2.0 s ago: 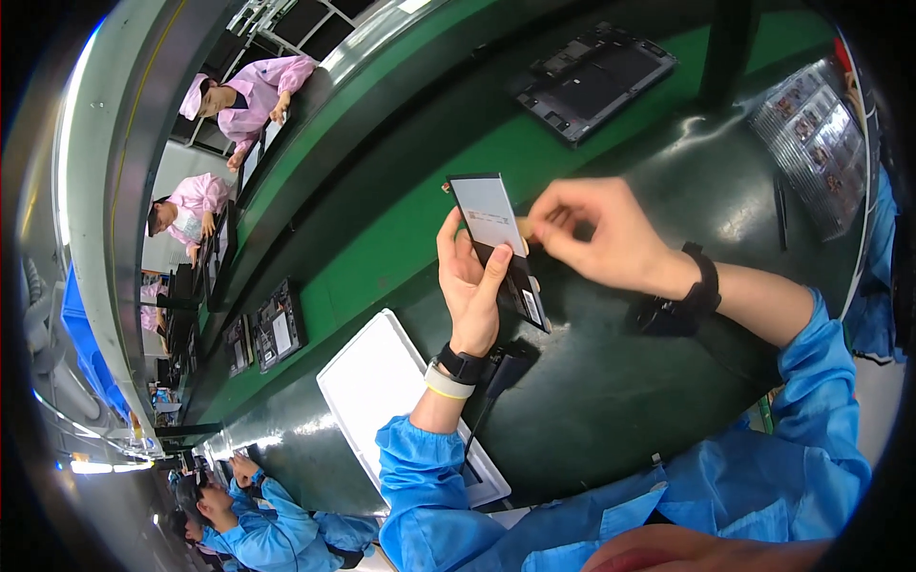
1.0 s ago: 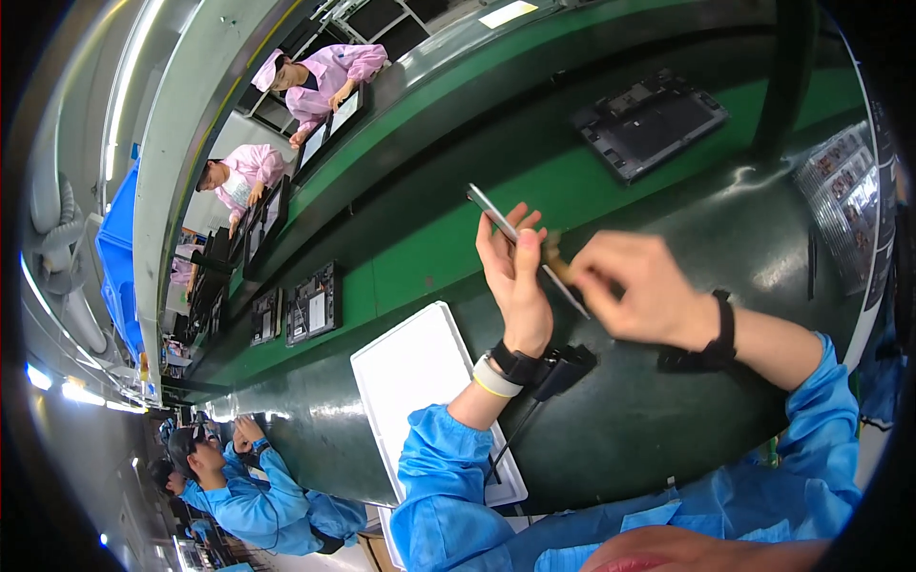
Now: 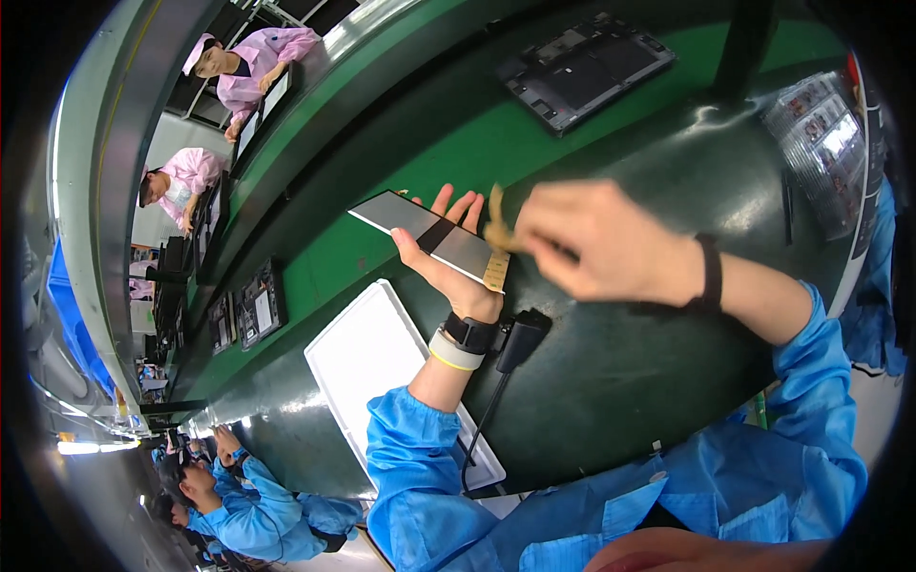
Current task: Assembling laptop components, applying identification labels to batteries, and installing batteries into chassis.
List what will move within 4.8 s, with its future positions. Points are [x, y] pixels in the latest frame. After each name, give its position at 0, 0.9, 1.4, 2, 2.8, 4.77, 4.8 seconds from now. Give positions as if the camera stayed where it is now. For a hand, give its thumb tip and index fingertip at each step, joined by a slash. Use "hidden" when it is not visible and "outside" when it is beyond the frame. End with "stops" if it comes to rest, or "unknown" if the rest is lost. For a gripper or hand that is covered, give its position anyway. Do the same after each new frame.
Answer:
black and silver flat battery: [432, 239] [461, 230] [460, 223] [426, 223] [498, 234] [555, 55] [553, 62]
tan adhesive backing strips: [498, 225] [535, 273] [839, 366] [796, 370] hidden hidden hidden
left hand: [388, 231]/[426, 196] [410, 224]/[456, 178] [410, 208]/[464, 177] [375, 216]/[432, 171] [507, 222]/[474, 166] [542, 85]/[535, 94] [544, 85]/[535, 94]
right hand: [543, 247]/[537, 236] [565, 268]/[571, 260] [860, 375]/[858, 385] [807, 372]/[809, 376] [522, 125]/[524, 143] [598, 7]/[590, 2] [594, 13]/[586, 9]

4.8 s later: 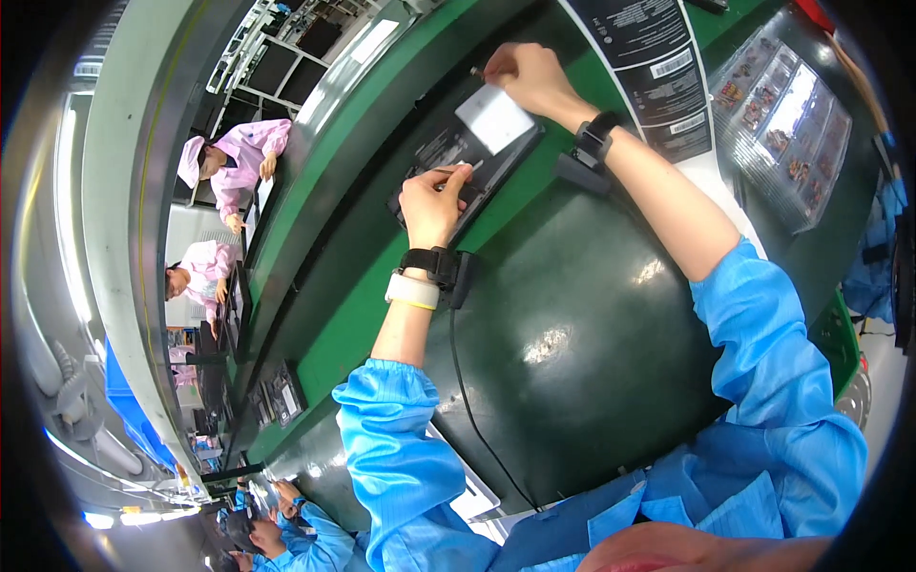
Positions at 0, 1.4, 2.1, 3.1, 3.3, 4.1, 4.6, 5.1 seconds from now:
black and silver flat battery: [471, 140] [456, 187] [453, 189] [450, 190] [452, 190] [444, 192] [442, 185] [443, 195]
open black laptop chassis: [465, 150] [446, 183] [445, 186] [443, 184] [445, 185] [436, 188] [435, 180] [436, 189]
left hand: [468, 167]/[465, 174] [446, 261]/[398, 199] [446, 268]/[396, 205] [440, 266]/[403, 202] [443, 264]/[405, 203] [415, 225]/[378, 236] [447, 207]/[410, 191] [456, 201]/[420, 185]
right hand: [496, 72]/[488, 70] [466, 140]/[467, 123] [460, 142]/[458, 125] [480, 158]/[452, 133] [486, 160]/[452, 135] [465, 162]/[464, 111] [462, 197]/[442, 156] [461, 217]/[433, 175]

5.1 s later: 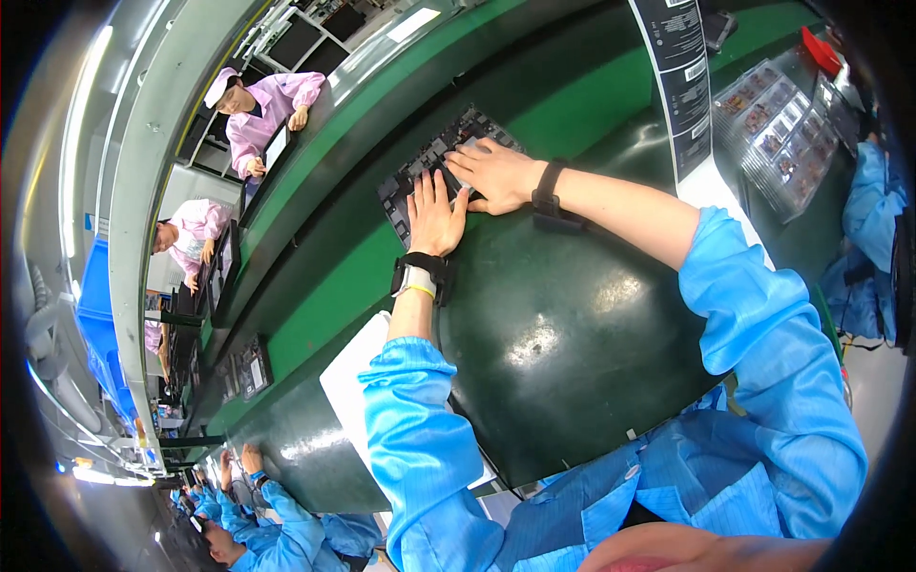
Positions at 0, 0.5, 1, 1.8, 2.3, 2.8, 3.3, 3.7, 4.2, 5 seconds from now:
black and silver flat battery: [454, 180] [446, 180] [440, 188] [435, 190] [437, 190] [439, 188] [438, 189] [409, 216] stops
open black laptop chassis: [448, 173] [443, 171] [436, 180] [429, 185] [426, 178] [417, 171] [427, 179] [407, 212] stops
white two-compartment plastic tray: [405, 410] [405, 410] [405, 410] [405, 410] [405, 410] [405, 410] [405, 410] [405, 410] [405, 410] [420, 428]
left hand: [465, 189]/[432, 168] [457, 211]/[411, 186] [457, 213]/[414, 187] [388, 222]/[351, 222] [397, 223]/[374, 210] [397, 221]/[364, 209] [391, 222]/[384, 216] [359, 223]/[344, 217] [561, 329]/[565, 292] [377, 463]/[370, 465]
right hand: [467, 205]/[448, 160] [474, 196]/[457, 151] [464, 205]/[445, 172] [478, 145]/[491, 110] [487, 165]/[485, 131] [486, 161]/[484, 136] [486, 159]/[489, 125] [496, 150]/[489, 143] [500, 141]/[498, 150] [462, 399]/[488, 393]

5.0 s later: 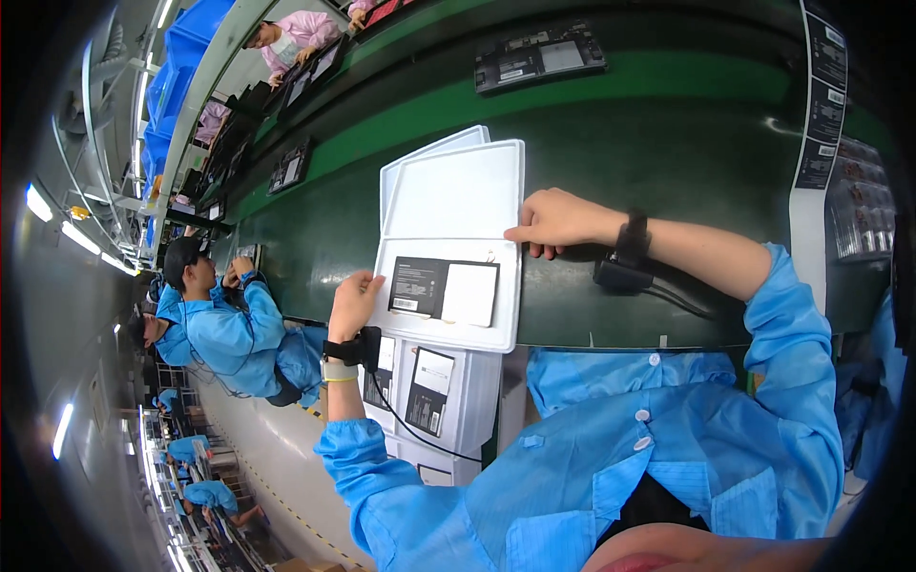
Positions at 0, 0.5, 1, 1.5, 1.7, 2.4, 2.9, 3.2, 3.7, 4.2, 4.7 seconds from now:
black and silver flat battery: [444, 290] [625, 235] [670, 221] [664, 164] [668, 160] [679, 150] [675, 161] [656, 127] [654, 135] [678, 133] [658, 108]
white two-compartment plastic tray: [451, 243] [613, 170] [646, 175] [654, 212] stops
tan adhesive backing strips: hidden hidden hidden hidden hidden hidden [718, 159] [712, 143] [732, 163] [713, 164] [701, 150]
left hand: [380, 275]/[369, 276] [550, 228]/[526, 228] [659, 247]/[650, 190] [654, 155]/[648, 145] [657, 153]/[650, 143] [666, 150]/[657, 124] [697, 204]/[673, 127] [687, 162]/[639, 87] [668, 134]/[649, 106] [681, 139]/[661, 105] [647, 97]/[659, 96]
right hand: [510, 231]/[533, 244] [676, 161]/[682, 128] [713, 163]/[717, 147] [717, 149]/[713, 151] [723, 148]/[719, 153] [713, 161]/[712, 163] [712, 173]/[709, 174] [726, 161]/[725, 164] [741, 166]/[740, 171] [711, 170]/[712, 174] [721, 172]/[724, 175]

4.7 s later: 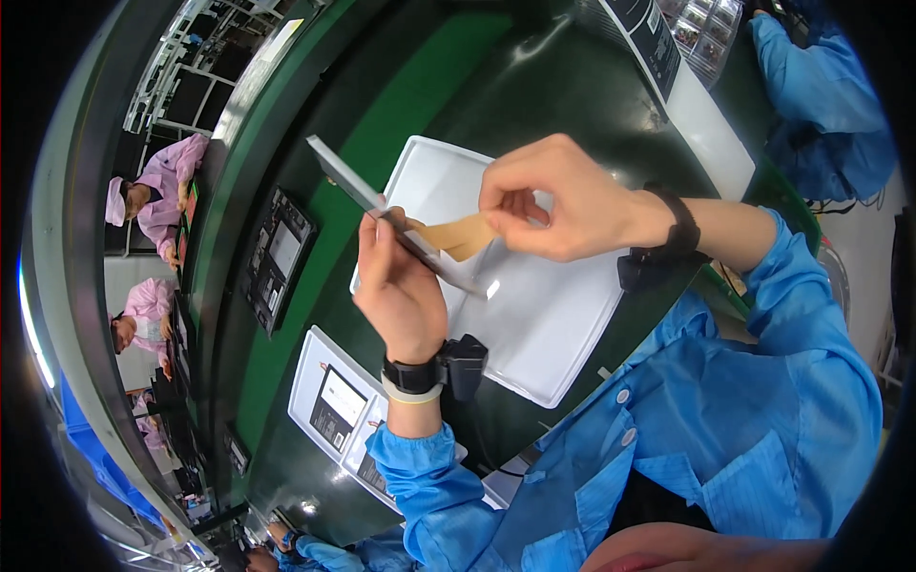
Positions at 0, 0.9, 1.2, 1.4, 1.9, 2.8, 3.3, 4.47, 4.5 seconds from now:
black and silver flat battery: [389, 217] [366, 281] [347, 294] [405, 278] [536, 254] [539, 251] [540, 257] [550, 255] [550, 254]
tan adhesive backing strips: [455, 235] [473, 338] [729, 211] [765, 228] [734, 241] stops
left hand: [369, 226]/[384, 196] [355, 293]/[403, 224] [346, 349]/[367, 218] [405, 308]/[431, 206] [504, 259]/[494, 217] [538, 293]/[530, 269] [537, 291]/[534, 273] [562, 296]/[561, 282] [562, 295]/[561, 282]
right hand: [498, 220]/[504, 218] [507, 351]/[512, 349] [776, 233]/[772, 227] [783, 241]/[782, 241] [729, 288]/[728, 297] [566, 238]/[542, 241] [563, 249]/[552, 254] [569, 241]/[565, 261] [568, 242]/[565, 260]

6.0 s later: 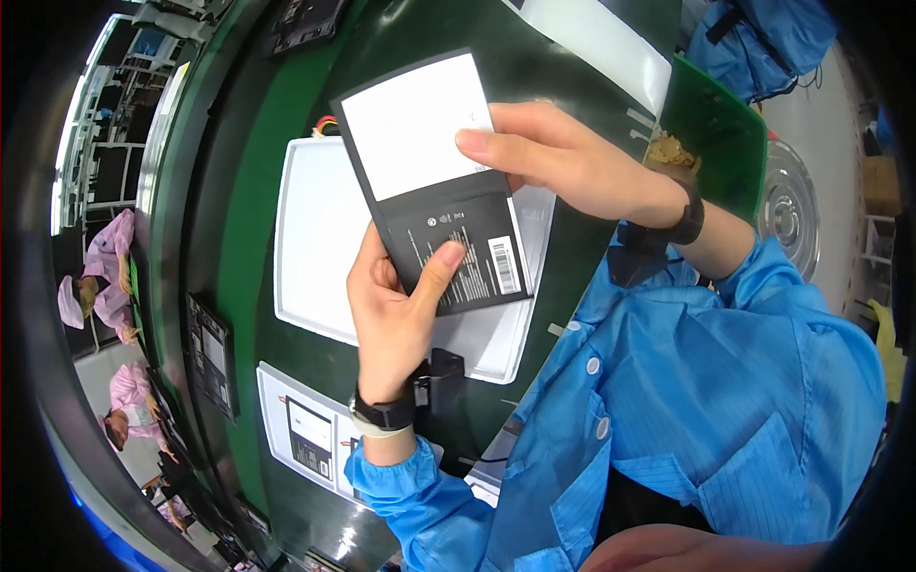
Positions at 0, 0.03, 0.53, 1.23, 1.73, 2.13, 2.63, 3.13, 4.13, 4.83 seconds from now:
black and silver flat battery: [437, 187] [426, 184] [413, 189] [390, 196] [407, 199] [419, 232] [319, 142] [265, 77] [342, 13] [264, 86]
open black laptop chassis: [306, 23] [306, 23] [306, 23] [306, 23] [306, 23] [306, 23] [306, 23] [282, 36] [260, 50] [228, 186]
white two-compartment plastic tray: [412, 257] [412, 257] [412, 257] [412, 257] [412, 257] [412, 257] [415, 266] [426, 299] [438, 261] [438, 261]
left hand: [460, 255]/[406, 196] [458, 251]/[414, 202] [398, 242]/[403, 197] [370, 246]/[381, 214] [363, 236]/[394, 223] [330, 221]/[381, 249] [397, 310]/[349, 264] [385, 351]/[379, 325] [285, 109]/[264, 112] [241, 222]/[230, 224]
right hand: [449, 147]/[437, 171] [447, 146]/[439, 172] [420, 194]/[447, 117] [411, 193]/[444, 197] [427, 169]/[425, 170] [454, 160]/[454, 135] [378, 61]/[371, 73] [337, 40]/[326, 51] [422, 1]/outside [309, 13]/[312, 5]

